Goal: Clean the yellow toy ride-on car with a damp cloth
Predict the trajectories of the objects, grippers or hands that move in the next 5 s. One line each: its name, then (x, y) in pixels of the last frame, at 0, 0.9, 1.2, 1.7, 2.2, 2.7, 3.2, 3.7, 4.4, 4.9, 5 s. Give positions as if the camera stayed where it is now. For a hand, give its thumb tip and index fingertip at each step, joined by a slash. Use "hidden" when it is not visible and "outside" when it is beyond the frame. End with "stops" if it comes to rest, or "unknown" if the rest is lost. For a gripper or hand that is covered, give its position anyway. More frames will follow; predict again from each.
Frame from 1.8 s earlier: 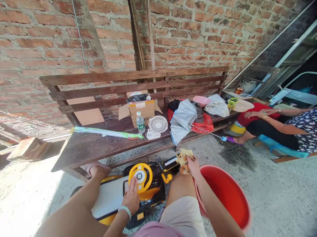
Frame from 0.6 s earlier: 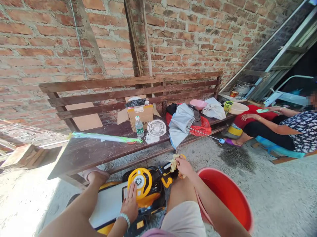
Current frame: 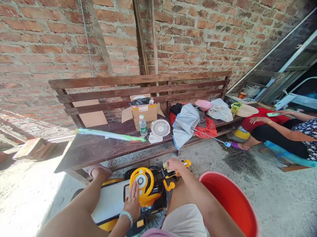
pale yellow cloth: (168, 167) (170, 166) (171, 166) (178, 164) (174, 166) (162, 167) (135, 184) (136, 172) (149, 178) (136, 186) (137, 171)

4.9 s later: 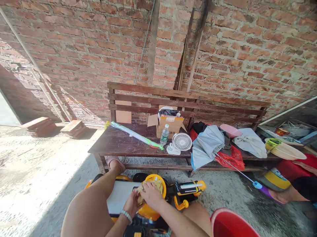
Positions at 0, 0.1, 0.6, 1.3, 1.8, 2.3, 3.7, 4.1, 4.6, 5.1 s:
pale yellow cloth: (147, 190) (150, 175) (159, 199) (143, 184) (162, 188) (145, 190) (157, 199) (153, 181) (155, 176) (153, 205)
left hand: (137, 188)/(143, 188) (136, 189)/(142, 188) (137, 188)/(143, 187) (134, 191)/(141, 190) (137, 190)/(143, 189) (138, 191)/(144, 188) (137, 191)/(143, 190) (149, 197)/(147, 196) (148, 198)/(148, 196) (147, 195)/(147, 196)
right hand: (143, 194)/(143, 193) (150, 180)/(148, 179) (156, 208)/(150, 203) (146, 196)/(141, 191) (164, 195)/(159, 191) (141, 206)/(138, 206) (163, 216)/(153, 209) (155, 197)/(147, 188) (156, 182)/(154, 179) (154, 218)/(150, 212)

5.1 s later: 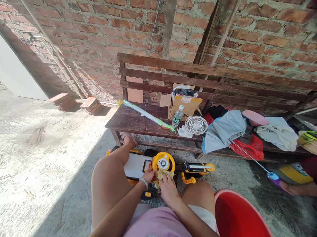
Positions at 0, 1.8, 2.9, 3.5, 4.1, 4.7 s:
pale yellow cloth: (162, 176) (165, 153) (175, 162) (173, 154) (173, 175) (169, 152)
right hand: (163, 186)/(159, 180) (164, 159)/(162, 159) (171, 171)/(170, 166) (174, 164)/(171, 156) (168, 176)/(167, 175) (167, 160)/(165, 156)

